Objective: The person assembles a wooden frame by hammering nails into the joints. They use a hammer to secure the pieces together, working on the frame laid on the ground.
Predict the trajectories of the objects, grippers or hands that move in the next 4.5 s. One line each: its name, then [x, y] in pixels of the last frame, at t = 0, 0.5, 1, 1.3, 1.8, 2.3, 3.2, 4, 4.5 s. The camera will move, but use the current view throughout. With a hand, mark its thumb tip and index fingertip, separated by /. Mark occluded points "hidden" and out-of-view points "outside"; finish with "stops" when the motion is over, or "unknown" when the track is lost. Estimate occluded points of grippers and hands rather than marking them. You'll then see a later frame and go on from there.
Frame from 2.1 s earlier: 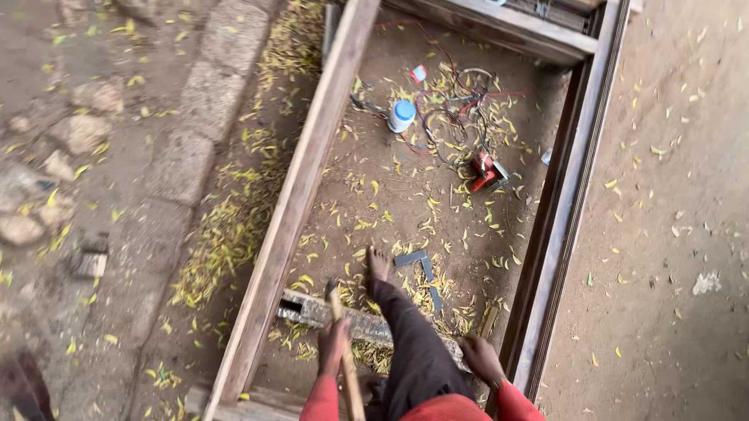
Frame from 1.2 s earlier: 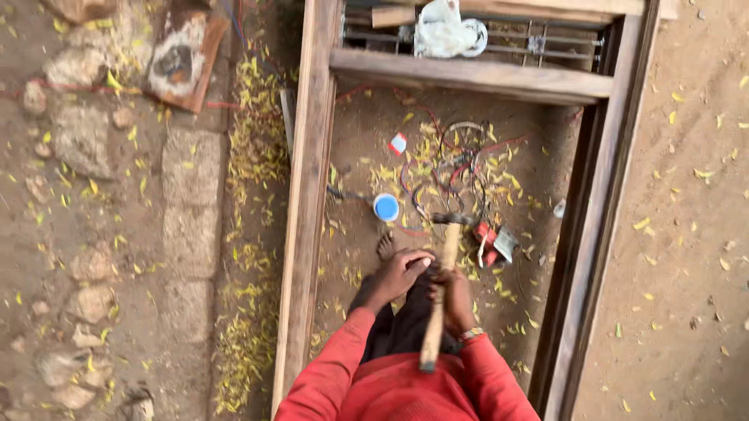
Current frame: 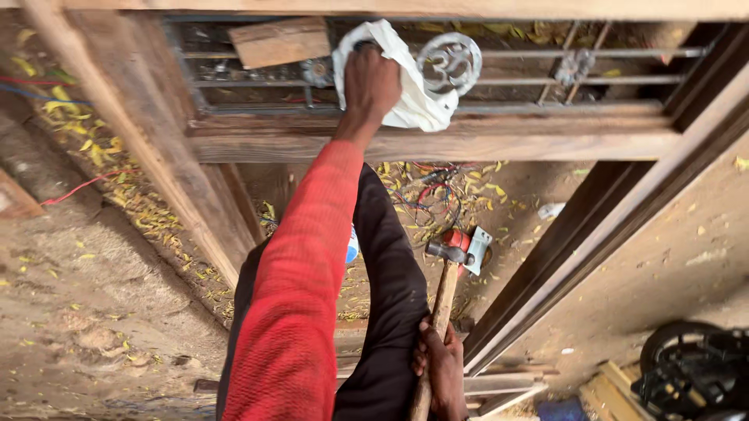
wooden-handled ball-peen hammer: [440, 322] [377, 160] outside outside outside outside outside outside outside
right hand: [423, 323]/[423, 325] [357, 163]/[371, 168] outside outside outside outside outside outside outside

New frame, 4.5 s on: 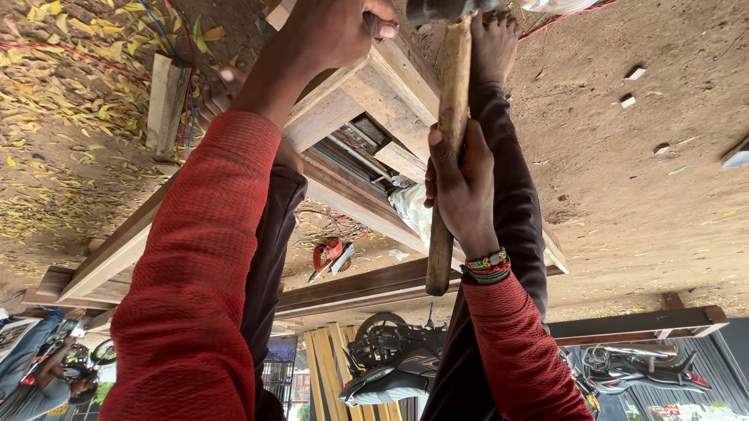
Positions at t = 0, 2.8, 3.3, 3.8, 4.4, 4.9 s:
wooden-handled ball-peen hammer: [449, 138] [468, 136] [470, 134] [472, 133] [450, 144] [461, 129]
small metal nail: [394, 26] hidden hidden [371, 37] stops
right hand: [433, 130]/[434, 141] [455, 130]/[455, 141] [458, 134]/[459, 148] [456, 128]/[445, 144] [443, 139]/[437, 146] [443, 126]/[439, 137]

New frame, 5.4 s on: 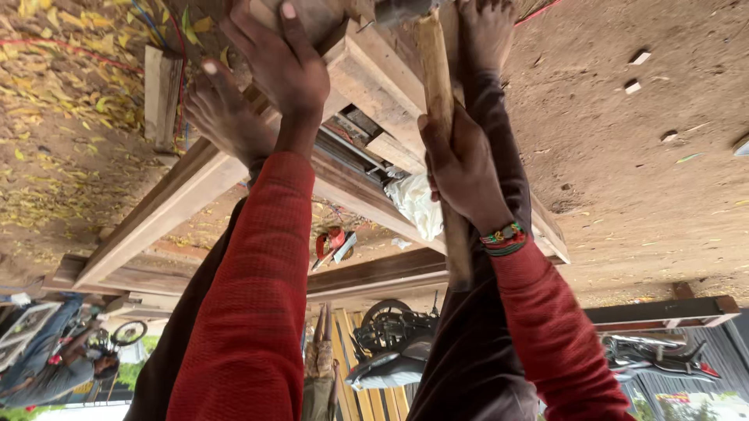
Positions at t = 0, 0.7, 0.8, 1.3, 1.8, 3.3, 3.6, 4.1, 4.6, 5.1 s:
wooden-handled ball-peen hammer: [444, 134] [457, 120] [455, 135] [477, 113] [494, 114] [496, 115] [474, 117] [480, 117] [498, 116] [436, 134]
right hand: [431, 128]/[433, 139] [454, 107]/[443, 122] [437, 118]/[439, 140] [457, 100]/[456, 108] [482, 88]/[460, 107] [494, 85]/[473, 109] [459, 108]/[456, 105] [470, 111]/[461, 109] [525, 108]/[477, 109] [426, 129]/[423, 128]

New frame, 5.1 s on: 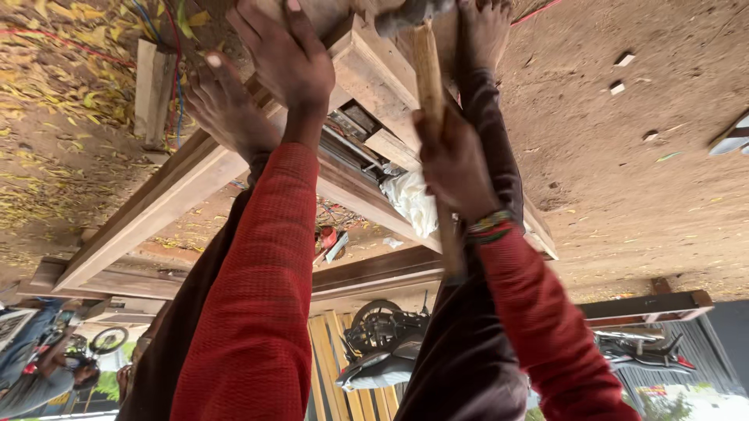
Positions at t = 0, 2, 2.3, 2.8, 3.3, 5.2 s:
wooden-handled ball-peen hammer: [437, 131] [424, 123] [459, 113] [424, 128] [431, 126] hidden
left hand: [290, 5]/outside outside outside outside outside [362, 117]/[217, 75]
right hand: [427, 126]/[423, 125] [427, 101]/[430, 114] [461, 74]/[452, 96] [420, 108]/[429, 122] [422, 104]/[421, 106] [519, 88]/[505, 111]

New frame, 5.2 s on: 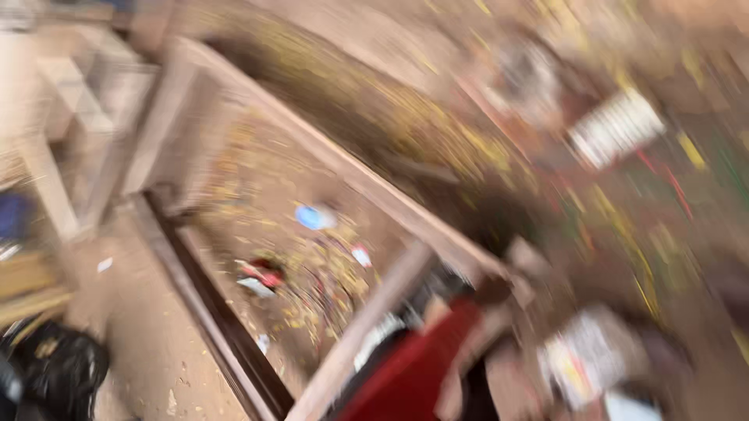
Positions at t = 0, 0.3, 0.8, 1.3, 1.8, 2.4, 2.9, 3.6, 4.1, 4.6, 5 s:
wooden-handled ball-peen hammer: hidden [508, 381] [508, 353] [527, 364] [524, 419] outside outside outside outside outside outside
left hand: [515, 314]/[514, 253] [511, 322]/[499, 255] [501, 331]/[488, 265] [504, 331]/[491, 263] [512, 328]/[496, 258] [380, 377]/[379, 375] [408, 380]/[403, 371] [393, 348]/[391, 353] [387, 348]/[381, 351] [443, 372]/[437, 362] [443, 363]/[448, 357]
right hand: [546, 381]/[528, 381] [521, 368]/[502, 364] [510, 349]/[493, 354] [525, 363]/[507, 364] [525, 402]/[516, 415] outside outside outside outside outside outside

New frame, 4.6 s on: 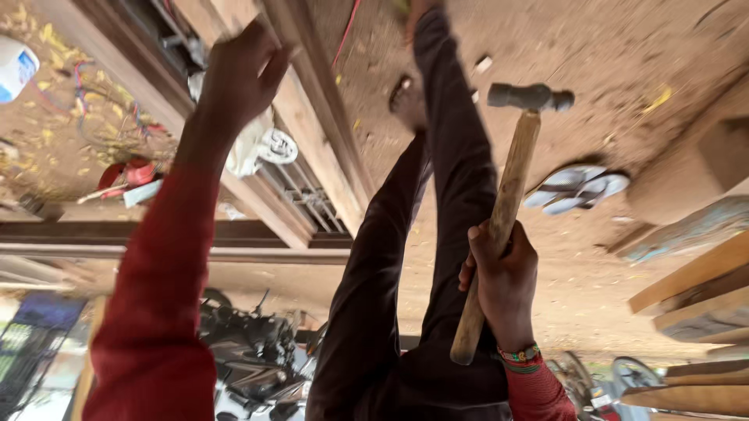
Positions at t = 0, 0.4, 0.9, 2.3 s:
wooden-handled ball-peen hammer: [503, 216] [480, 220] [408, 168] [337, 129]
left hand: [288, 53]/[270, 50] [298, 38]/[294, 20] [292, 30]/[290, 13] [295, 26]/[291, 16]
right hand: [474, 231]/[477, 237] [455, 229]/[458, 227] [386, 186]/[393, 186] [319, 136]/[329, 124]

